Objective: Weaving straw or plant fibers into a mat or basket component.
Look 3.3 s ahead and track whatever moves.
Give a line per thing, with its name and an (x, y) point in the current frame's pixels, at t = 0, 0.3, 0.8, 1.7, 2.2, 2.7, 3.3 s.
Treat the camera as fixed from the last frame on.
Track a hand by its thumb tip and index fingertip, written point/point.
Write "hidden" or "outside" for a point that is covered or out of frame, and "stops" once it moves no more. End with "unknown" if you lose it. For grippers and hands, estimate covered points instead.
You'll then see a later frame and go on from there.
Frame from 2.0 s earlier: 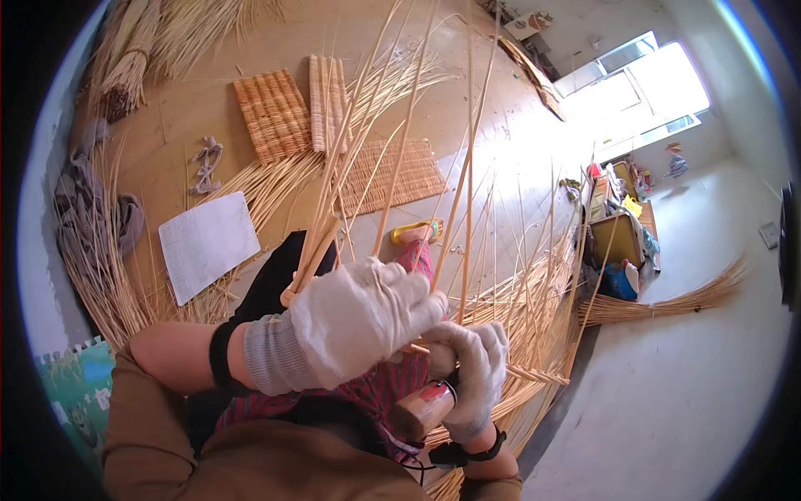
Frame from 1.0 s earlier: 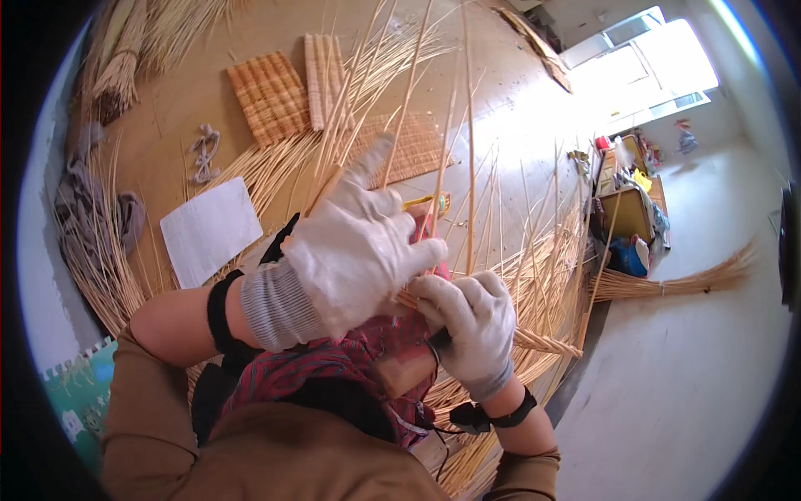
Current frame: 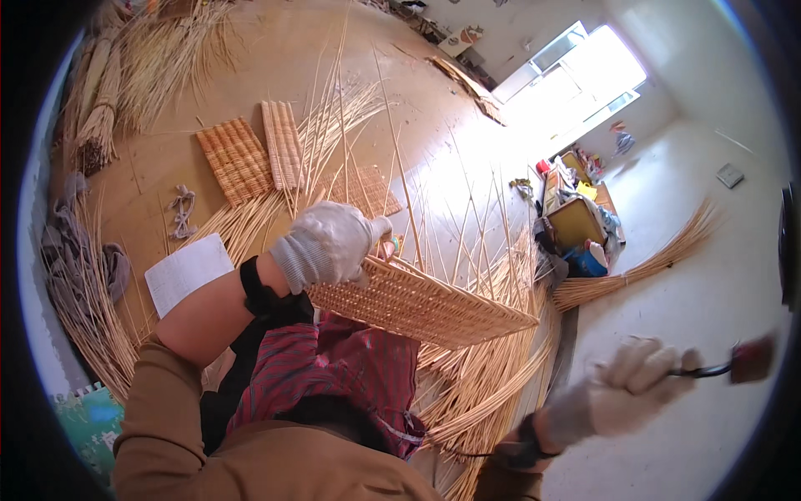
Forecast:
woven wicker base with upright stakes: (413, 304) (408, 301) (416, 310) (424, 320) (424, 279) (424, 279) (419, 359)
awl with a wooden handle: (738, 363) (749, 314) (409, 289) (467, 317) (506, 345) (482, 212) (404, 429)
left hand: (363, 283)/(375, 232) (361, 285)/(378, 230) (366, 288)/(382, 234) (368, 304)/(388, 259) (354, 386)/(355, 370) (348, 389)/(353, 378) (390, 369)/(391, 355)
right hand: (632, 343)/(627, 331) (602, 333)/(592, 321) (578, 348)/(573, 329) (494, 365)/(495, 358) (498, 370)/(489, 364) (489, 252)/(487, 254) (433, 442)/(436, 436)

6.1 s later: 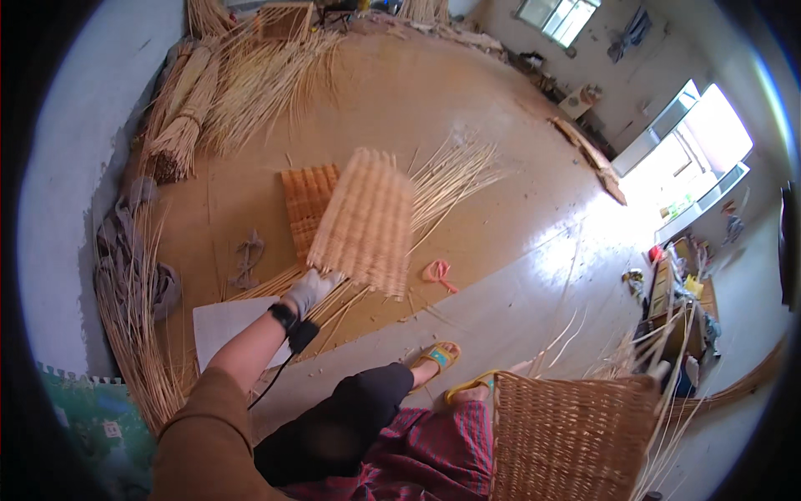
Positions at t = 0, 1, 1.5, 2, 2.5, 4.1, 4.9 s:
woven wicker base with upright stakes: (569, 438) (450, 493) (450, 388) (416, 366) (411, 348) (429, 372) (429, 372)
awl with a wooden handle: hidden outside outside (392, 500) (387, 499) outside outside
left hand: (343, 276)/(330, 274) (354, 458)/(384, 457) (371, 342)/(377, 347) (349, 317)/(357, 319) (352, 312)/(344, 306) (464, 486)/(470, 468) outside
right hand: outside outside outside outside outside outside/(465, 498) outside

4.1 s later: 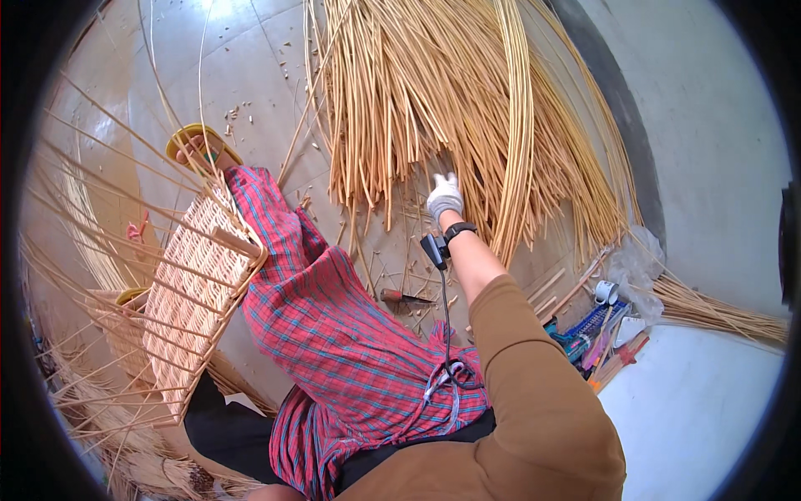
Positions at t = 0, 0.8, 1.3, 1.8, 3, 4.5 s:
single long wicker rod: hidden (435, 295) (417, 329) (395, 369) (472, 425) (303, 468)
red-handled pruning shears: hidden (549, 377) hidden hidden (447, 294) hidden
left hand: (260, 387)/(240, 353) (399, 388)/(416, 365) unknown
right hand: (438, 191)/(440, 170) (408, 452)/(391, 456) (469, 340)/(485, 323) (483, 347)/(490, 339) (440, 304)/(442, 296) (249, 443)/(239, 438)

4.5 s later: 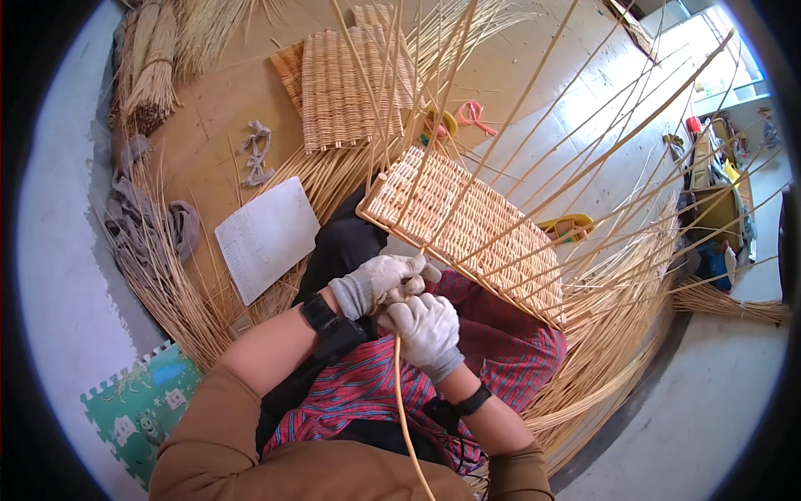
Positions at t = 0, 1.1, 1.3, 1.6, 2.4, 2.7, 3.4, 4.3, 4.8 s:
woven wicker base with upright stakes: (466, 232) (466, 232) (468, 230) (479, 228) (475, 226) (479, 226) (475, 231) (475, 222) (479, 216)
single long wicker rod: (400, 395) (440, 384) (436, 384) (472, 400) (458, 412) (447, 406) hidden hidden hidden
left hand: (421, 252)/(426, 277) (434, 251)/(443, 268) (432, 256)/(441, 269) (444, 248)/(452, 262) (442, 241)/(451, 252) (437, 241)/(445, 255) (442, 256)/(462, 219) (454, 240)/(463, 221) (304, 281)/(312, 290)
right hand: (382, 320)/(395, 312) (417, 308)/(420, 298) (440, 287)/(444, 287) (434, 276)/(429, 291) (434, 256)/(426, 273) (434, 276)/(429, 276) (542, 251)/(557, 232) (464, 266)/(498, 234) (505, 279)/(537, 248)

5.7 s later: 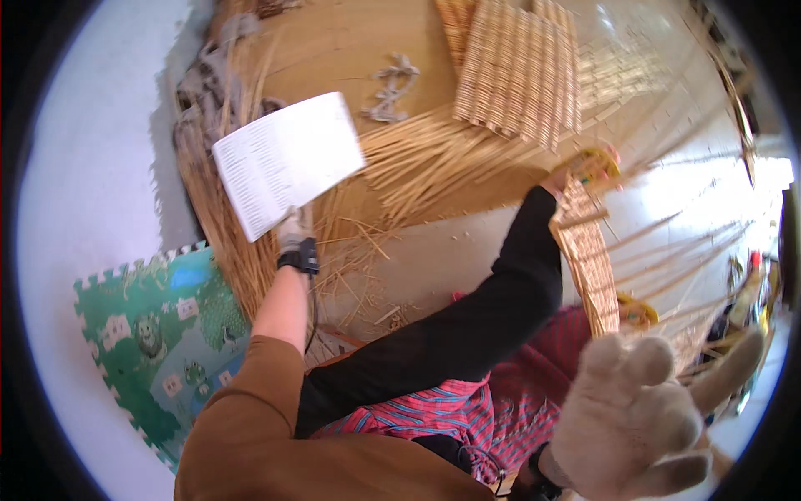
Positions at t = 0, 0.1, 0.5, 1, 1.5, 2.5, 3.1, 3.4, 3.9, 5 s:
woven wicker base with upright stakes: (588, 263) (588, 263) (588, 263) (588, 263) (588, 263) (588, 263) (588, 263) (588, 263) (588, 263) (628, 351)
small bunch of wicker strands: hidden hidden hidden hidden (487, 165) (532, 206) hidden outside (524, 445) (479, 427)
single wicker weaving strand: hidden hidden hidden hidden hidden hidden hidden hidden (577, 482) (563, 426)
left hand: (294, 205)/(291, 198) (283, 210)/(287, 207) (408, 212)/(410, 204) (446, 191)/(447, 174) (439, 192)/(439, 182) (386, 292)/(385, 318) unknown
right hand: outside/(682, 410) outside/(575, 391) outside/(620, 449) (644, 386)/(624, 348) (592, 362)/(585, 346) (551, 434)/(550, 418) (525, 499)/(529, 485) outside (575, 444)/(560, 427) (574, 446)/(563, 425)

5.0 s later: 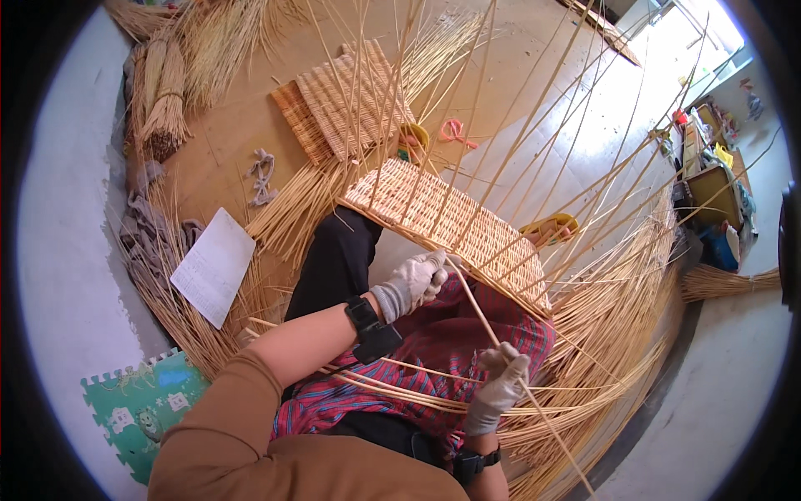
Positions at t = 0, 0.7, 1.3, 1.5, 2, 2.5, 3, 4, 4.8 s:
woven wicker base with upright stakes: (448, 228) (454, 228) (446, 219) (444, 219) (449, 230) (462, 238) (457, 227) (474, 227) (475, 247)
single wicker weaving strand: (501, 348) (463, 319) (552, 285) (555, 286) (585, 337) (534, 300) (523, 329) hidden (570, 340)
left hand: (442, 250)/(456, 267) (431, 245)/(420, 256) (454, 261)/(457, 252) (454, 261)/(456, 253) (454, 248)/(456, 244) (446, 267)/(460, 253) (455, 263)/(462, 250) (474, 233)/(492, 220) (458, 217)/(500, 209)
right hand: (525, 359)/(502, 348) (462, 336)/(453, 342) (522, 273)/(518, 273) (516, 272)/(513, 270) (516, 163)/(539, 109) (481, 295)/(513, 268) (464, 277)/(501, 246) (490, 246)/(507, 233) (397, 382)/(390, 344)

